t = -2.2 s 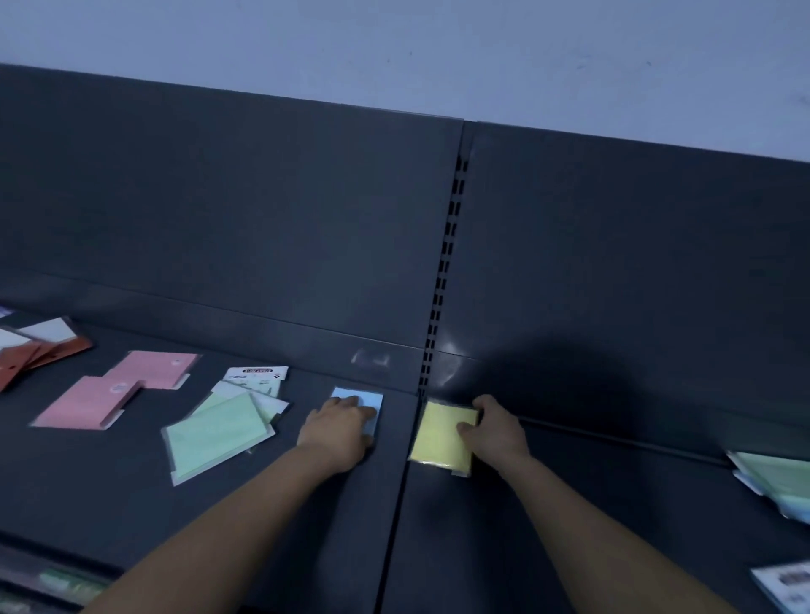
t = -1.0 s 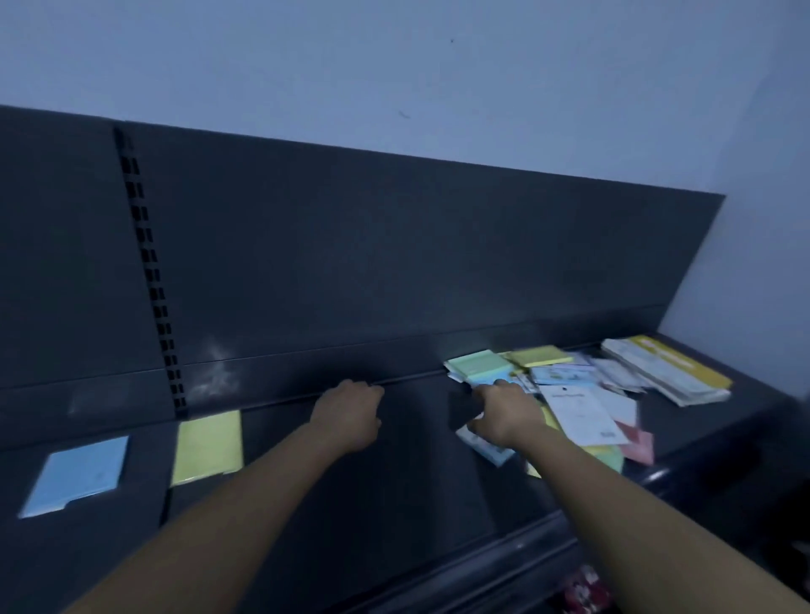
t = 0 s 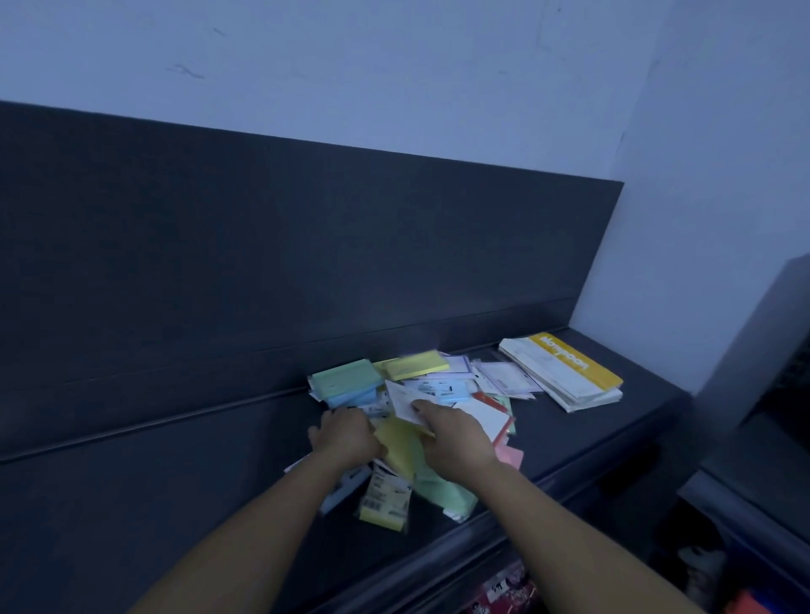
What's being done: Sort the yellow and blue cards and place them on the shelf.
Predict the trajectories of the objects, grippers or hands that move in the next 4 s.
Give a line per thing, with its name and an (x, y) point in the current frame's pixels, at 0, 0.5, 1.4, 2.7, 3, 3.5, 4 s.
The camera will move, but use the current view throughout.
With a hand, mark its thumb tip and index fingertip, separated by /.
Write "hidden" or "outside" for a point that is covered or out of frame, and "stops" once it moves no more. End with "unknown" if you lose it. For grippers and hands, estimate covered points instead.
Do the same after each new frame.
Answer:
yellow sticky note pack with white header: (386, 437) (345, 378) (141, 457) outside stops
large yellow sticky note pack: (405, 446) (401, 393) (237, 417) hidden outside stops
red and white memo card: (411, 404) (401, 351) (255, 366) outside outside outside hidden
left hand: (388, 448)/(367, 441) (325, 371)/(320, 359) (108, 448)/(102, 440) outside outside outside unknown
right hand: (423, 429)/(413, 395) (408, 371)/(408, 359) (268, 360)/(267, 367) outside outside outside unknown

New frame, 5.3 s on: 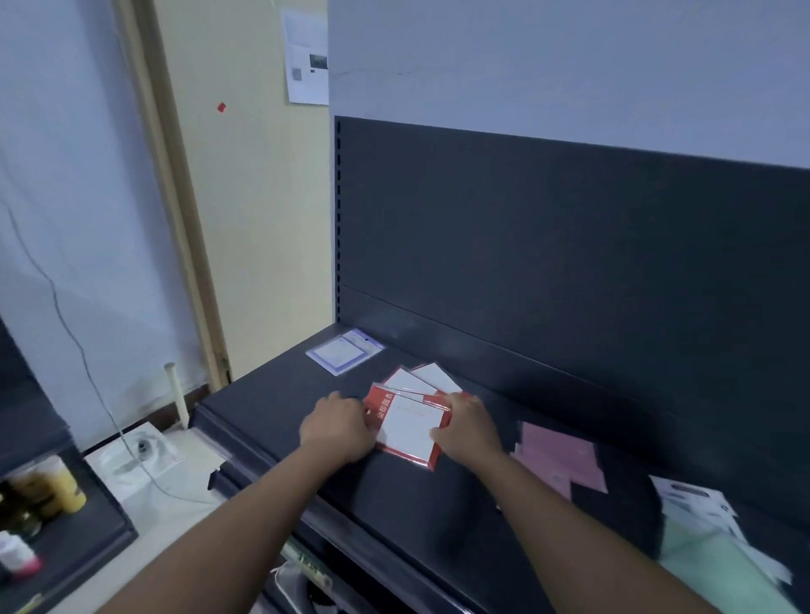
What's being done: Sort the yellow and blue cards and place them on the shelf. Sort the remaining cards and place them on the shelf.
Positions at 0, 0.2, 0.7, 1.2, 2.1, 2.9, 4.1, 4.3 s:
left hand: (376, 418)/(364, 417) (392, 405)/(380, 386) (556, 444)/(555, 413) outside outside unknown
right hand: (438, 427)/(440, 399) (453, 427)/(458, 404) (654, 509)/(669, 466) outside unknown

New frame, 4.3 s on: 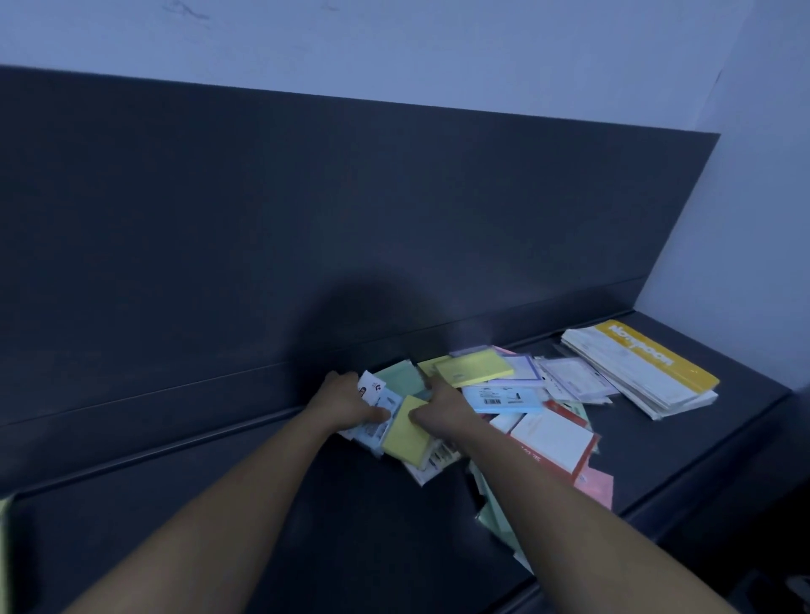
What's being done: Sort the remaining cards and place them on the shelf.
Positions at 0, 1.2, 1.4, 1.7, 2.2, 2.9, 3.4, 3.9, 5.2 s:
small blue sticky note pack with white header: (375, 413) (312, 455) (271, 452) (116, 506) outside hidden hidden hidden outside
small yellow sticky note pack with barcode: (409, 432) (380, 455) (347, 443) (245, 459) outside outside outside stops
green sticky note pack: (400, 379) (347, 410) (316, 402) (192, 417) outside outside outside outside outside
left hand: (389, 416)/(362, 395) (332, 446)/(308, 428) (291, 438)/(271, 429) (158, 470)/(142, 458) outside outside outside unknown
right hand: (417, 411)/(418, 387) (385, 437)/(379, 431) (352, 423)/(348, 410) (251, 433)/(250, 426) outside outside outside outside outside

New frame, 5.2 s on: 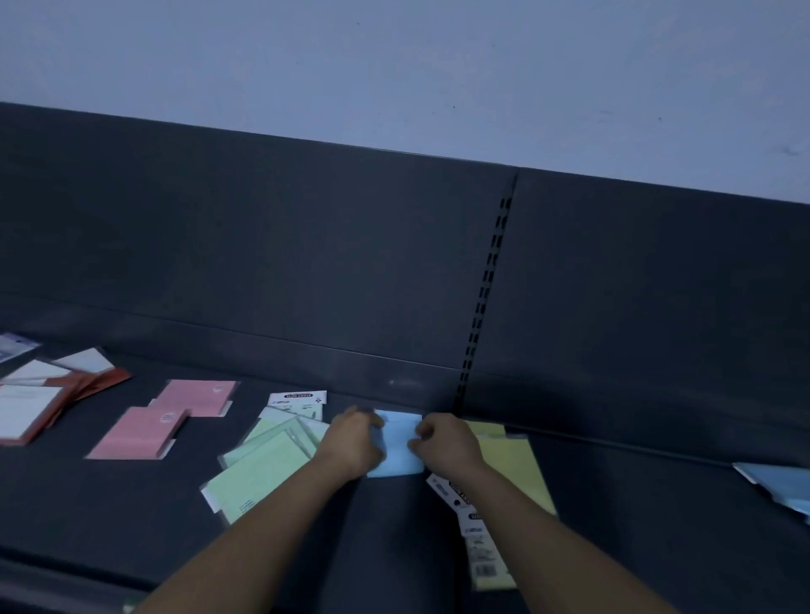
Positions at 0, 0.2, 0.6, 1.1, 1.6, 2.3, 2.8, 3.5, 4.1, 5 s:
bunch of blue sticky note packs: (777, 484) (777, 484) (777, 484) (777, 484) (777, 484) (798, 490) outside (804, 457) (699, 465) (376, 496)
large blue sticky note pack: outside outside outside outside outside outside outside outside (742, 509) (433, 492)
left hand: (381, 442)/(382, 414) (385, 435)/(386, 413) (418, 428)/(426, 404) (581, 492)/(583, 466) outside/(794, 534) (809, 518)/outside outside/(806, 468) outside (775, 530)/(726, 497) (370, 517)/(361, 490)
right hand: (414, 440)/(418, 435) (422, 440)/(424, 440) (500, 449)/(503, 430) (704, 558)/(714, 525) outside outside outside outside (776, 468)/(778, 488) (457, 498)/(460, 468)

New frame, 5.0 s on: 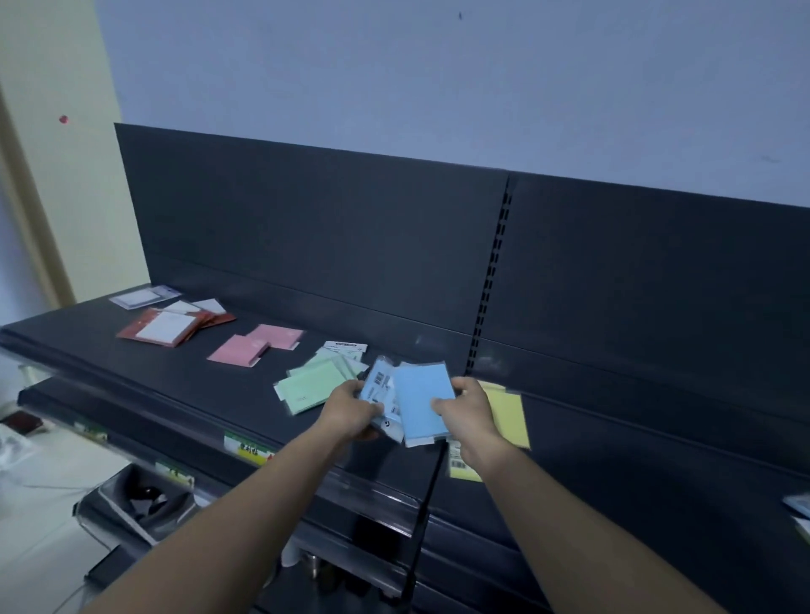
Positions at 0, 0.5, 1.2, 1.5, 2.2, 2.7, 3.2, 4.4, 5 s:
large blue sticky note pack: (424, 400) (413, 388) stops
small yellow sticky note pack with white header: outside outside outside outside outside outside outside (637, 478) (492, 450)
small blue sticky note pack with white header: outside outside outside outside outside outside outside (578, 431) (466, 415)
red and white memo card: outside outside outside outside outside outside outside (699, 481) (541, 420)
left hand: (377, 407)/(375, 393) (364, 399)/(369, 376) (385, 390)/(390, 369) (440, 404)/(447, 383) (704, 496)/(695, 465) outside outside (632, 468)/(580, 438) (463, 421)/(457, 421)
right hand: (438, 402)/(444, 384) (439, 389)/(430, 368) (443, 404)/(450, 386) (513, 432)/(523, 404) outside outside outside (685, 446)/(688, 459) (543, 398)/(548, 409)

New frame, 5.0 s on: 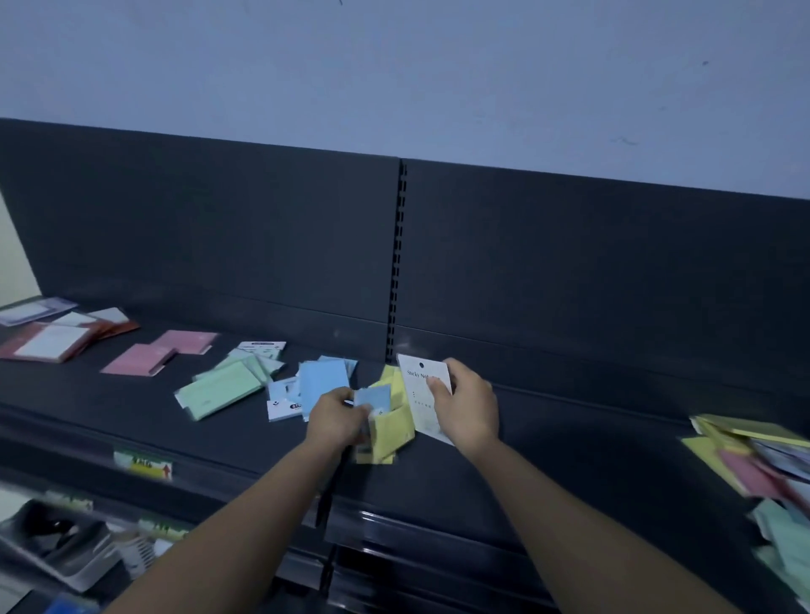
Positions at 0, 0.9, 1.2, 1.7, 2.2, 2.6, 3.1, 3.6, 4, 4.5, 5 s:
small yellow sticky note pack with white header: (391, 432) (374, 439) stops
small blue sticky note pack with white header: (372, 401) (292, 417) stops
red and white memo card: (427, 398) (282, 339) (249, 336) (125, 336) (25, 344) (36, 338) (38, 343) (33, 343) (33, 343) hidden hidden
left hand: (366, 407)/(362, 408) (285, 384)/(281, 352) (263, 377)/(265, 344) (97, 354)/(102, 341) (13, 367)/(13, 344) (23, 352)/(13, 344) (12, 354)/(11, 349) (63, 342)/(83, 324) (184, 346)/(199, 334) (359, 390)/(369, 376) (523, 442)/(526, 429)
right hand: (435, 377)/(440, 387) (299, 339)/(297, 351) (236, 329)/(247, 338) (144, 342)/(157, 321) (43, 343)/(56, 323) (54, 343)/(57, 335) (66, 342)/(65, 335) (125, 342)/(146, 326) (236, 363)/(256, 348) (418, 426)/(438, 407) (595, 495)/(623, 472)

